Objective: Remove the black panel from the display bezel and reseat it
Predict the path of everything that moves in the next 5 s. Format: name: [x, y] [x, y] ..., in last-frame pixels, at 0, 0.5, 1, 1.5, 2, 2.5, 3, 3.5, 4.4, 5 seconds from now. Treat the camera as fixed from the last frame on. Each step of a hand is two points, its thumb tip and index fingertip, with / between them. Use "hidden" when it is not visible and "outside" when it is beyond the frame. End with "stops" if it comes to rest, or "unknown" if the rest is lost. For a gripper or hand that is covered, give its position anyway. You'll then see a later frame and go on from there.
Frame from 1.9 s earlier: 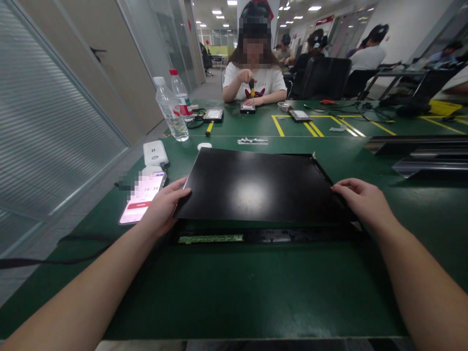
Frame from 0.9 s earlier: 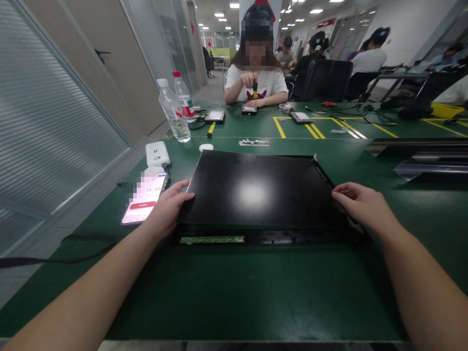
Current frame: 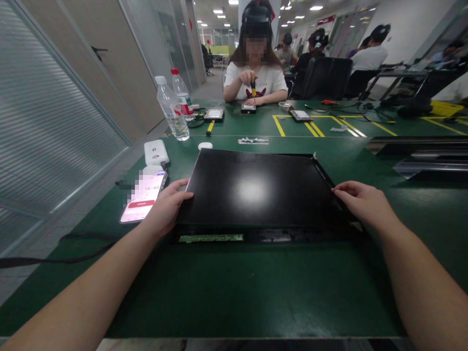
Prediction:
left hand: [196, 196]/[197, 181] [197, 196]/[196, 183] [197, 194]/[199, 180] [196, 191]/[196, 175] [197, 195]/[196, 186] [200, 199]/[198, 189] [198, 199]/[197, 190] [200, 200]/[199, 191] [202, 231]/[211, 205] [202, 230]/[214, 215]

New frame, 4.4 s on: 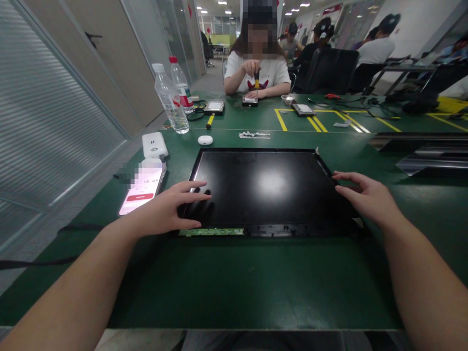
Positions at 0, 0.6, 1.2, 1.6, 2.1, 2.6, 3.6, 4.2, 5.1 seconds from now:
left hand: [202, 225]/[211, 199] [201, 223]/[214, 209] [202, 222]/[213, 205] [203, 222]/[213, 205] [195, 191]/[198, 180] [189, 193]/[201, 180] [189, 195]/[200, 192] [189, 194]/[202, 188] [188, 191]/[191, 183]

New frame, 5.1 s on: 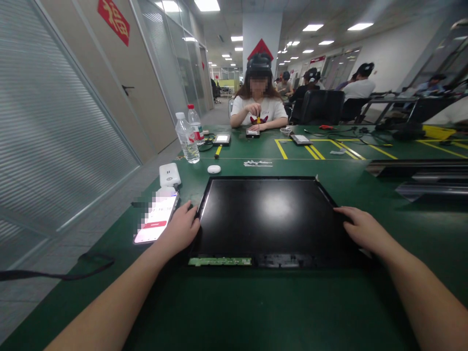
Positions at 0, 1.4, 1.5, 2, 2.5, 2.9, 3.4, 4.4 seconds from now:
left hand: [198, 218]/[200, 209] [207, 218]/[209, 204] [208, 218]/[209, 205] [210, 218]/[211, 205] [211, 219]/[211, 205] [206, 216]/[206, 204] [203, 213]/[199, 198] [207, 213]/[211, 203]

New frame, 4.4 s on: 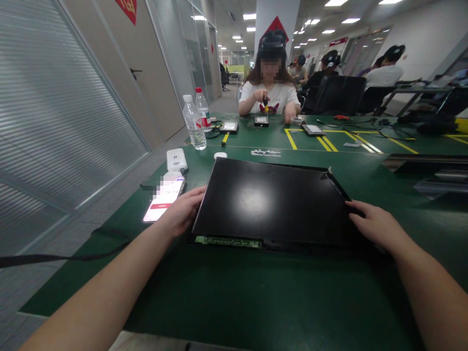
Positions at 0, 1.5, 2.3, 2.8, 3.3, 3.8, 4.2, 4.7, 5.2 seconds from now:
black display panel: [273, 201] [275, 201] [299, 192] [305, 198] [372, 175] [393, 179] [389, 182] [377, 183] [374, 182]
left hand: [212, 198]/[216, 188] [221, 203]/[215, 191] [213, 190]/[211, 178] [211, 190]/[216, 193] [216, 206]/[218, 199] stops
right hand: [351, 211]/[343, 203] [344, 208]/[345, 196] [397, 193]/[368, 183] [399, 201]/[398, 199] [433, 189]/[407, 164] [440, 204]/[449, 204] [420, 206]/[432, 202] [392, 210]/[408, 207] [390, 210]/[405, 206]

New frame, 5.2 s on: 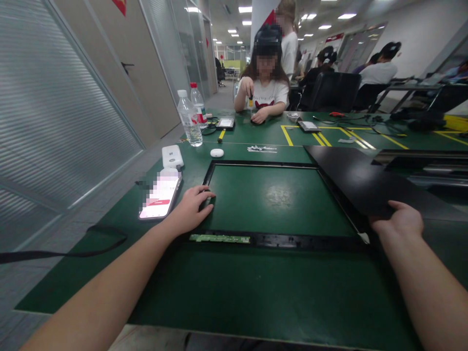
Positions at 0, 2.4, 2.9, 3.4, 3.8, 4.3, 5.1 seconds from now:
black display panel: [367, 177] hidden [278, 191] [247, 187] [256, 188] [260, 190] [267, 193]
left hand: [213, 206]/[216, 198] [189, 175]/[208, 176] [185, 179]/[190, 169] unknown

